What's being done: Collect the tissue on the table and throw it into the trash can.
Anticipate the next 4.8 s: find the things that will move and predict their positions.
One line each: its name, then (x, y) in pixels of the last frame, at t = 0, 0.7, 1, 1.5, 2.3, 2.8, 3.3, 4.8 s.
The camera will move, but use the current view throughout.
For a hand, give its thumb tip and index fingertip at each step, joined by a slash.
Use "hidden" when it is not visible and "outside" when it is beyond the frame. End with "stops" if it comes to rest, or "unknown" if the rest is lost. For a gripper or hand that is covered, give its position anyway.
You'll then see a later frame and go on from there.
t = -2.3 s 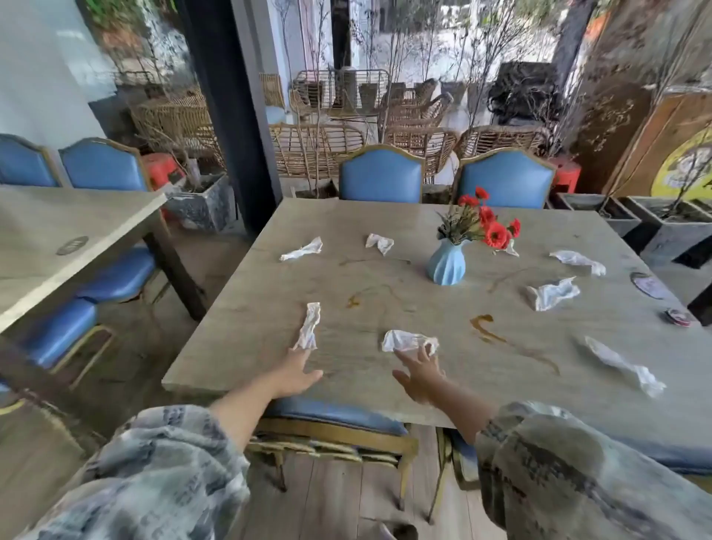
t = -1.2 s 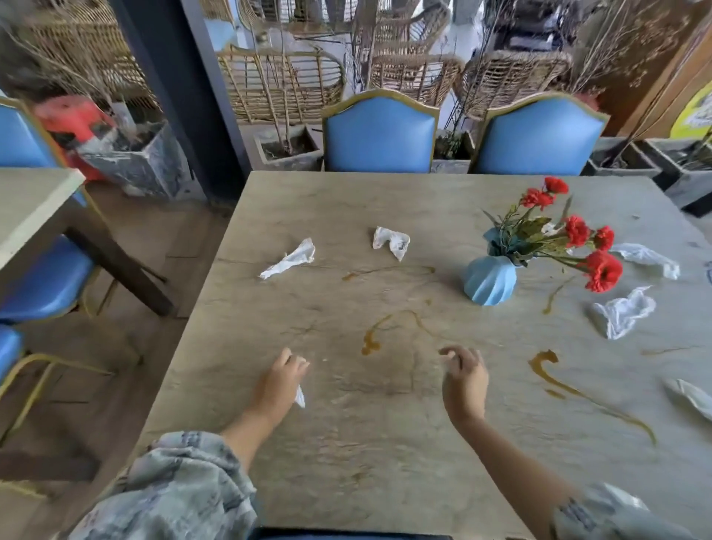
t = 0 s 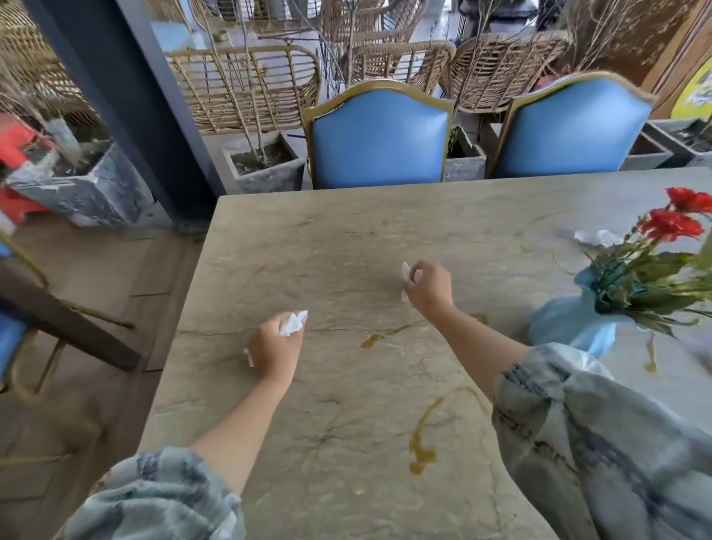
twisted white tissue: (293, 323) (484, 436) outside outside hidden hidden hidden hidden
left hand: (299, 319)/(294, 336) (455, 371)/(479, 424) (641, 535)/(656, 539) outside outside outside outside outside
right hand: (407, 269)/(409, 281) (587, 444)/(603, 506) outside outside outside outside outside outside

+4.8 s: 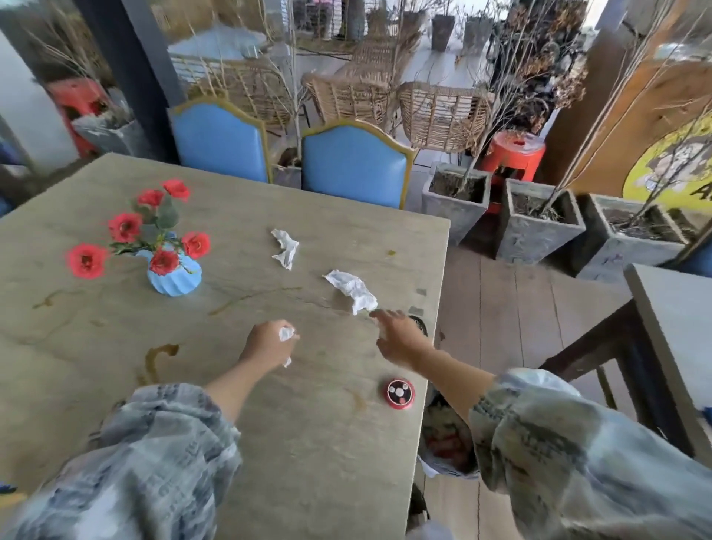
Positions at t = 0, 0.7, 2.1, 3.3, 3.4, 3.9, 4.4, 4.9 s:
wide crumpled white tissue: (286, 336) (309, 254) hidden hidden hidden hidden hidden hidden
curved crumpled white tissue: (353, 289) (347, 287) (467, 321) (523, 437) (512, 432) hidden hidden hidden
small twisted white tissue: (285, 248) (285, 248) (397, 314) (482, 429) (478, 428) hidden hidden hidden
left hand: (295, 337)/(294, 337) (306, 263)/(312, 250) (412, 321)/(404, 309) (479, 431)/(474, 421) (481, 428)/(479, 425) (471, 436)/(463, 441) (475, 419)/(471, 413) (296, 441)/(288, 422)
right hand: (384, 337)/(371, 315) (351, 305)/(339, 276) (455, 305)/(459, 330) (525, 421)/(518, 421) (517, 419)/(512, 424) (519, 440)/(513, 445) (498, 403)/(489, 401) (343, 390)/(338, 387)

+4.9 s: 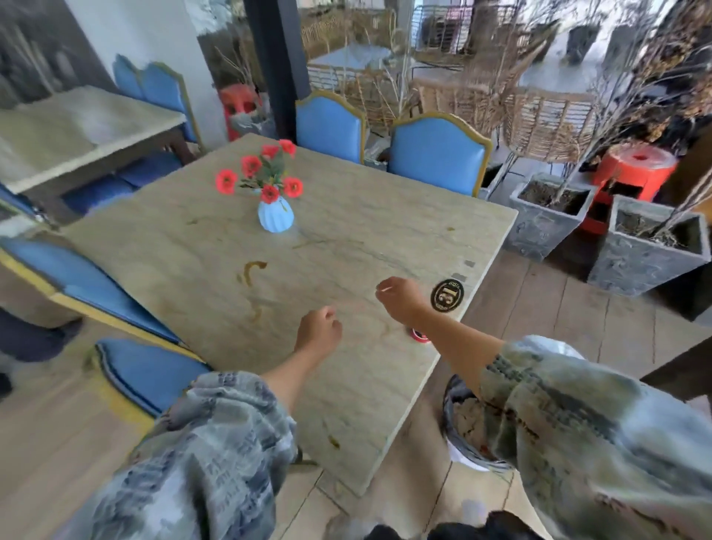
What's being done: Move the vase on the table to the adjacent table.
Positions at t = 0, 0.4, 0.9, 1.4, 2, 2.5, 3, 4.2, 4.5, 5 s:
blue vase with red flowers: (275, 208) (275, 208) (275, 208) (280, 204) (278, 204) (289, 210) (300, 217) outside outside outside
left hand: (337, 323)/(334, 314) (311, 321)/(293, 308) (312, 305)/(295, 299) (311, 304)/(294, 294) (313, 305)/(296, 295) (313, 305)/(296, 298) (313, 299)/(294, 294) (606, 333)/(601, 295) outside outside
right hand: (378, 293)/(375, 293) (340, 290)/(339, 279) (309, 248)/(314, 234) (278, 223)/(293, 207) (276, 218)/(284, 213) unknown

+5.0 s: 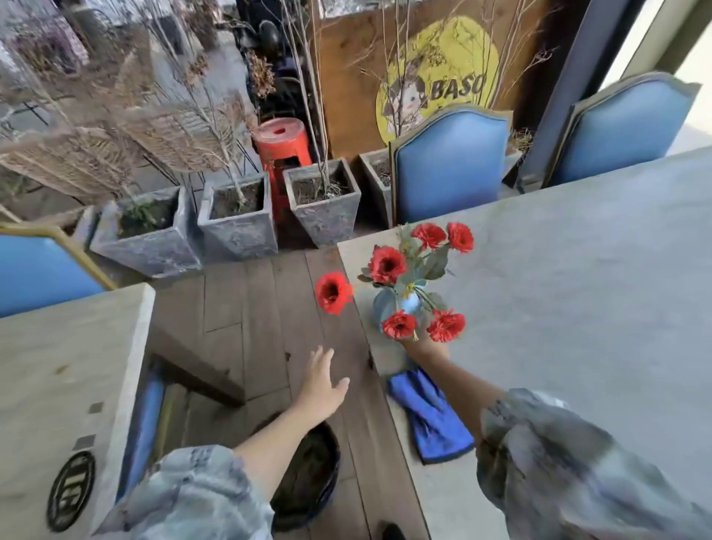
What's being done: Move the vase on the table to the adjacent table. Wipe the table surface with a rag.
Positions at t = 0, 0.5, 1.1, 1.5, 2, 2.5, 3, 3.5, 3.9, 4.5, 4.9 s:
blue rag with black trim: (431, 414) (443, 409) (355, 465) outside outside outside outside outside outside outside outside
left hand: (345, 374)/(328, 345) (363, 411)/(348, 378) (255, 486)/(242, 450) outside outside outside outside outside outside outside outside
right hand: (395, 340)/(413, 334) (397, 418)/(412, 383) (354, 471)/(338, 434) outside outside outside outside outside outside outside outside

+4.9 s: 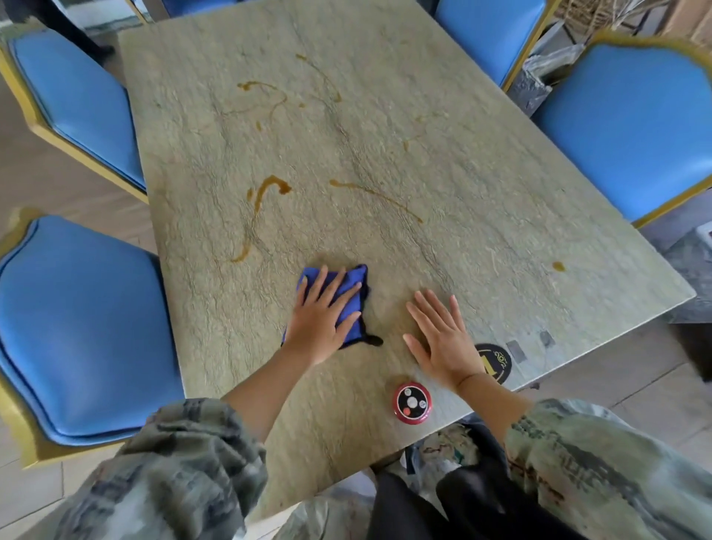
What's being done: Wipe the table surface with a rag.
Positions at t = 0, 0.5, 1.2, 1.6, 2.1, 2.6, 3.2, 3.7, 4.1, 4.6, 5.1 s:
blue rag with black trim: (329, 306) (333, 298) (320, 313) (247, 316) (205, 332) (285, 431) (273, 412) (346, 417) (364, 394) (409, 324) (405, 335)
left hand: (355, 314)/(353, 287) (352, 309)/(355, 278) (348, 318)/(341, 287) (271, 317)/(259, 291) (233, 327)/(214, 303) (300, 460)/(312, 414) (307, 411)/(288, 375) (375, 418)/(369, 380) (385, 408)/(396, 372) (420, 346)/(438, 321) (443, 343)/(420, 307)
right hand: (408, 332)/(412, 301) (405, 338)/(407, 307) (401, 341)/(394, 316) (399, 344)/(395, 319) (399, 343)/(397, 319) (399, 345)/(396, 319) (411, 341)/(409, 316) (467, 373)/(478, 337) (467, 378)/(479, 335) (466, 379)/(474, 334) (486, 362)/(499, 323)

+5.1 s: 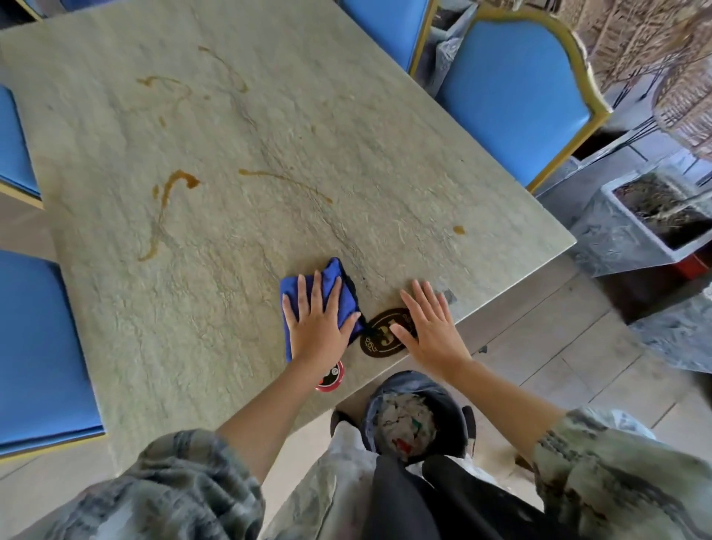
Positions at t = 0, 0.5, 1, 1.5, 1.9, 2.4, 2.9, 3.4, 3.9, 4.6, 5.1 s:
blue rag with black trim: (319, 310) (338, 300) (374, 328) (376, 308) (389, 315) (351, 263) (394, 275) (337, 252) (321, 250) (348, 248) (311, 211)
left hand: (354, 312)/(333, 281) (372, 285)/(338, 267) (404, 315)/(375, 296) (408, 292)/(375, 275) (423, 308)/(396, 282) (377, 246)/(344, 233) (416, 257)/(382, 249) (356, 228)/(320, 228) (344, 231)/(313, 226) (372, 237)/(350, 221) (337, 201)/(317, 187)
right hand: (392, 324)/(404, 287) (423, 290)/(415, 256) (437, 294)/(422, 266) (437, 290)/(422, 266) (439, 284)/(422, 264) (415, 259)/(400, 234) (390, 221)/(361, 184) (392, 223)/(356, 184) stops

